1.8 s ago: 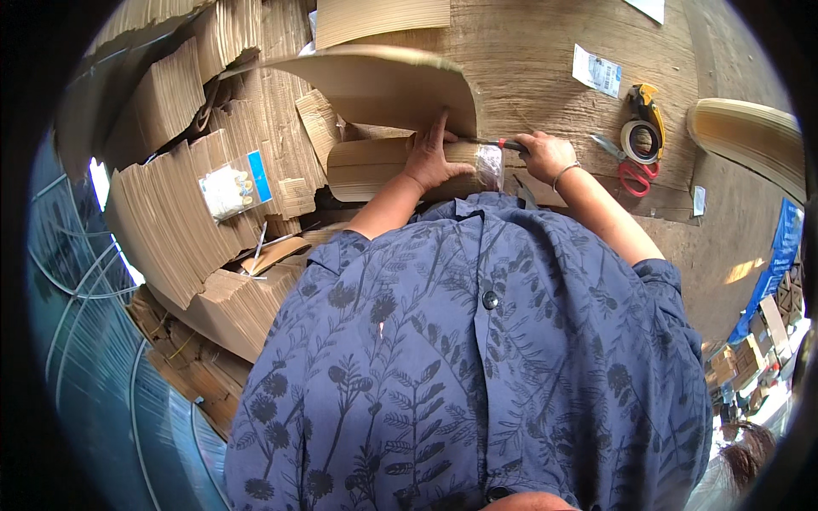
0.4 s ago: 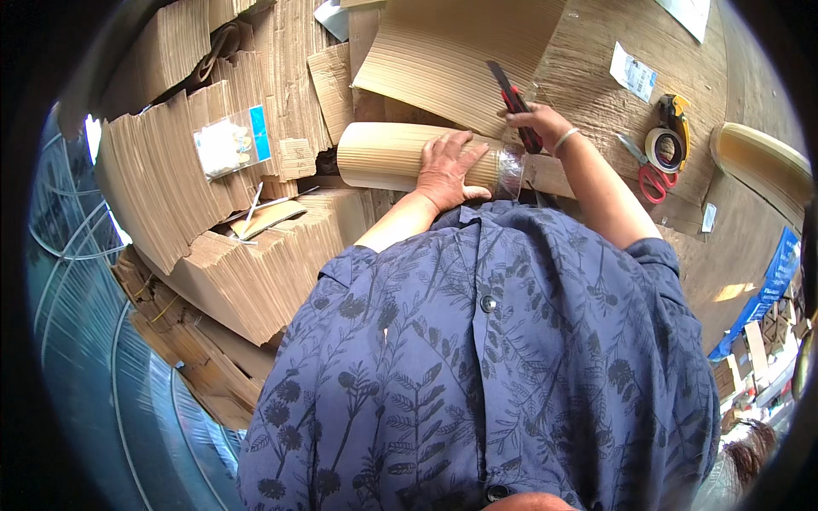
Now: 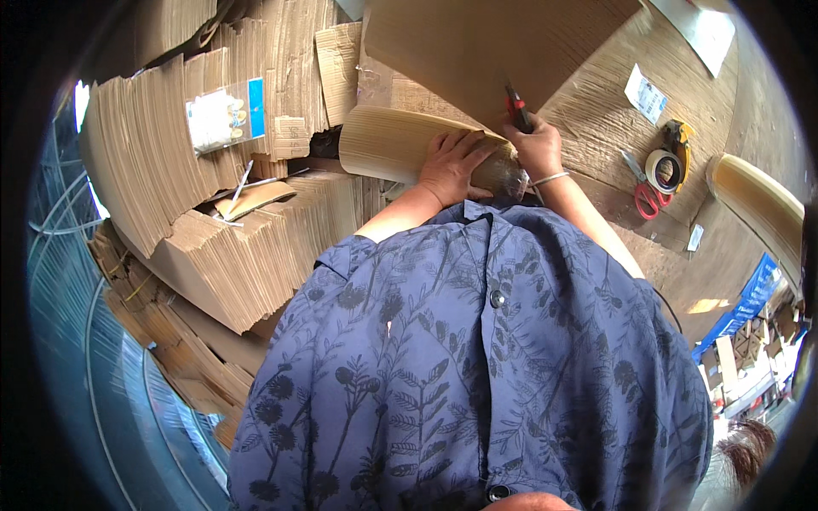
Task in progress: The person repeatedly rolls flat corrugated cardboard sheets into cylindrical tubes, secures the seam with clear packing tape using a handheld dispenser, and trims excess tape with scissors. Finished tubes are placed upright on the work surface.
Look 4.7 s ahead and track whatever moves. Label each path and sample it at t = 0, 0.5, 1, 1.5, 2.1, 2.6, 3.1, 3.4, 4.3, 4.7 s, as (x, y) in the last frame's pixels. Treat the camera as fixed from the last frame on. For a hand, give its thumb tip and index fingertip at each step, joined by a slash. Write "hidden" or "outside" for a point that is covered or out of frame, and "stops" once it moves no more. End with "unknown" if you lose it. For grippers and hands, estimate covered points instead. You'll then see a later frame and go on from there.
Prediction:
rolled cardboard tube with plant inside: (419, 149) (422, 148) (427, 144) (425, 145) (426, 146) (427, 146) (430, 144) (427, 146) (424, 121) (462, 115)
red and black utility knife: (518, 110) (527, 114) (559, 121) (537, 141) (527, 142) (523, 143) (593, 144) (577, 142) stops
left hand: (486, 196)/(495, 145) (493, 191)/(491, 131) (495, 187)/(494, 121) (491, 189)/(493, 128) unknown
right hand: (503, 123)/(508, 118) (521, 125)/(521, 117) (563, 135)/(568, 122) (559, 154)/(557, 153) (549, 157)/(553, 156) (548, 152)/(551, 151) (589, 157)/(604, 152) (543, 118)/(548, 124) (508, 168)/(498, 97) (547, 183)/(563, 113)

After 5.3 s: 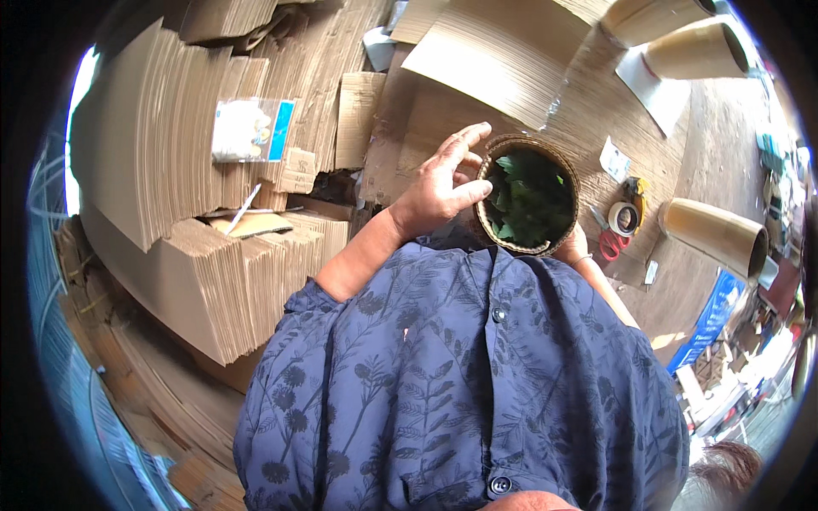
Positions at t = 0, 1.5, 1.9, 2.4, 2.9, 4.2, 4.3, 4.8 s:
rolled cardboard tube with plant inside: (527, 198) (443, 160) (441, 130) (482, 73) (499, 72) (483, 134) stops
corrugated cardboard sheet: (505, 54) (505, 54) (505, 54) (513, 38) (522, 24) (492, 74) (490, 72) (480, 70)
left hand: (480, 183)/(483, 132) (465, 192)/(476, 192) (479, 187)/(490, 172) (520, 107)/(528, 110) (523, 105)/(497, 111) (501, 181)/(458, 167) (504, 176)/(469, 160) (512, 183)/(505, 159)
right hand: (535, 239)/(557, 195) (505, 205)/(515, 153) (517, 198)/(535, 136) (550, 122)/(559, 78) (556, 124)/(559, 87) (545, 189)/(542, 139) (545, 188)/(541, 139) (549, 200)/(548, 142)

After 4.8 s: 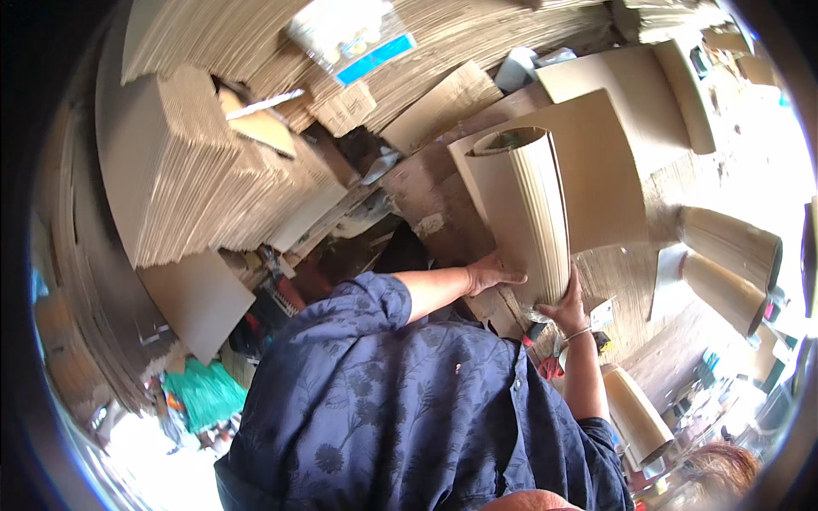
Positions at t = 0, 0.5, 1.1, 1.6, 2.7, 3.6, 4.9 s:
rolled cardboard tube with plant inside: (524, 215) (577, 334) (562, 358) (564, 356) (573, 363) stops
corrugated cardboard sheet: (582, 172) (562, 180) (561, 175) (601, 120) (741, 179) (644, 356) (705, 452)
strip of used clear packing tape: (636, 278) (636, 278) hidden hidden (637, 293) (716, 418) hidden
left hand: (526, 281)/(530, 251) (516, 326)/(548, 275) (483, 177)/(479, 182) (531, 111)/(522, 110) (602, 127)/(632, 149) (649, 427)/(710, 422) unknown
right hand: (535, 308)/(570, 263) (559, 345)/(565, 321) (591, 388)/(607, 370) (599, 396)/(607, 382) (675, 377)/(686, 356) outside/(686, 475) unknown

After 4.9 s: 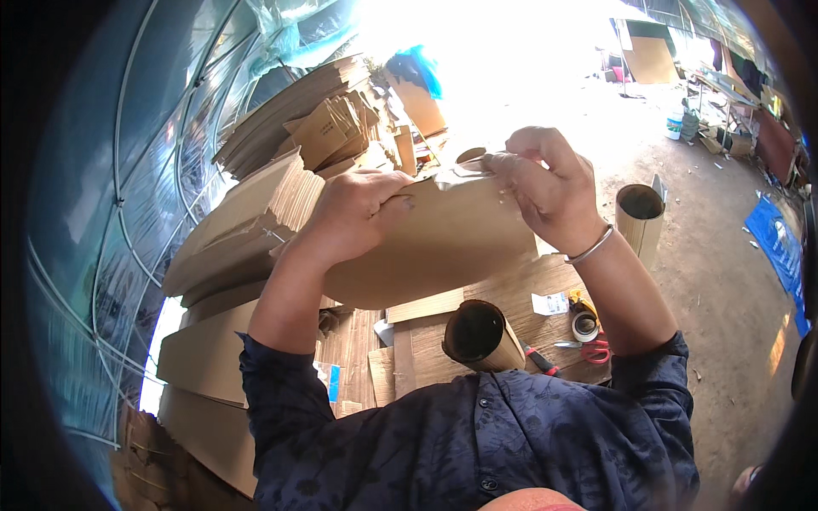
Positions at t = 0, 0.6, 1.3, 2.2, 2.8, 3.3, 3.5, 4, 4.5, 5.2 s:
corrugated cardboard sheet: (432, 240) (436, 241) (303, 212) (393, 302) stops
strip of used clear packing tape: (460, 175) (540, 235) (691, 433) (631, 330) (622, 353) (550, 380) (567, 380) hidden hidden hidden
left hand: (411, 201)/(413, 186) (455, 159)/(441, 153) (222, 171)/(220, 171) (596, 323)/(600, 301) (585, 327)/(589, 330) (572, 333)/(579, 334) (562, 322)/(582, 344) (607, 382)/(622, 374) (639, 377)/(654, 389) (641, 388)/(660, 401)
right hand: (508, 175)/(493, 157) (563, 255)/(561, 245) (670, 437)/(667, 438) (585, 327)/(578, 321) (640, 340)/(638, 311) (563, 429)/(602, 364) (537, 407)/(580, 370) (577, 405)/(588, 383) (642, 411)/(650, 385) (628, 441)/(639, 424)

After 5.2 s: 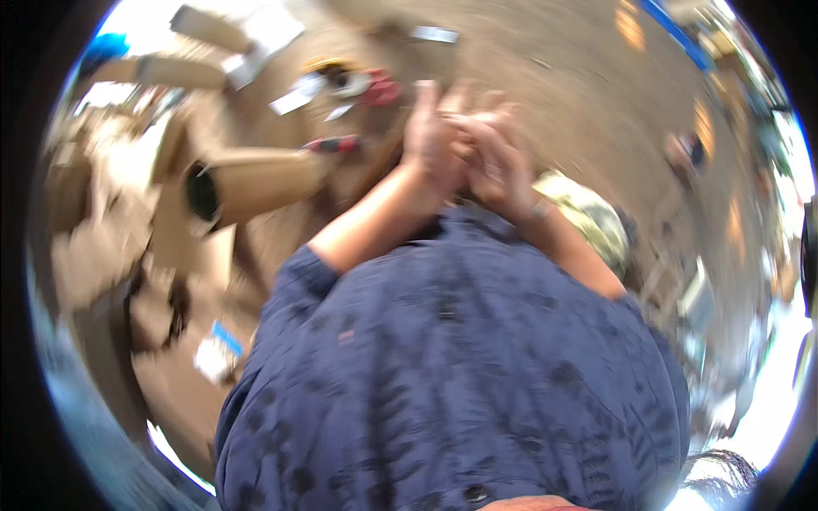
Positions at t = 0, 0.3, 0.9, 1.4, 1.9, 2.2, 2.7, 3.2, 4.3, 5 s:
rolled cardboard tube with plant inside: (253, 185) (253, 185) (253, 185) (253, 185) (249, 177) (188, 260) (195, 275) (262, 248) (252, 194) (234, 196)
left hand: (427, 81)/(481, 84) (425, 122)/(448, 129) (336, 224)/(338, 222) (322, 189)/(313, 185) (339, 173)/(323, 166) (296, 210)/(293, 203) (227, 270)/(221, 258) (254, 303)/(253, 296) (246, 235)/(250, 232) (259, 238)/(260, 234)
right hand: (464, 148)/(459, 120) (576, 184)/(577, 178) (600, 267)/(603, 270) (595, 207)/(598, 203) (278, 171)/(236, 168) (239, 203)/(227, 199) (234, 233)/(214, 233) (318, 160)/(330, 158) (294, 106)/(307, 102) (247, 112)/(264, 98)

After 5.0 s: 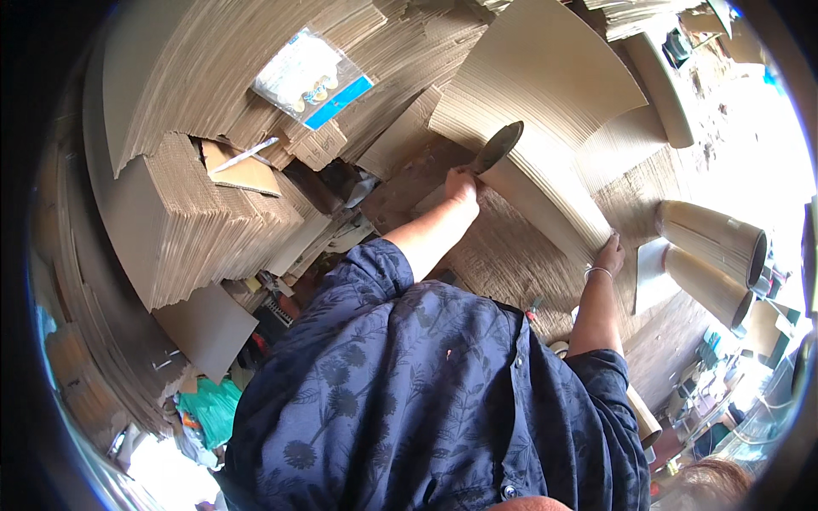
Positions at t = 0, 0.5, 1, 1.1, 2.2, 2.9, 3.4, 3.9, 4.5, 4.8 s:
rolled cardboard tube with plant inside: (547, 194) (563, 188) (566, 192) (556, 191) (482, 244) (488, 234) stops
corrugated cardboard sheet: (539, 87) (546, 88) (544, 95) (545, 110) (490, 172) (504, 184) (501, 172) stops
left hand: (473, 163)/(476, 161) (514, 172)/(504, 168) (521, 172)/(522, 172) (517, 189)/(518, 188) (475, 270)/(475, 263) (481, 271)/(484, 262) (490, 270)/(492, 257) stops
right hand: (615, 231)/(614, 243) (625, 221)/(620, 235) (629, 226)/(620, 235) (625, 222)/(619, 231) (513, 281)/(532, 239) (514, 274)/(526, 219) (509, 270)/(518, 214) stops

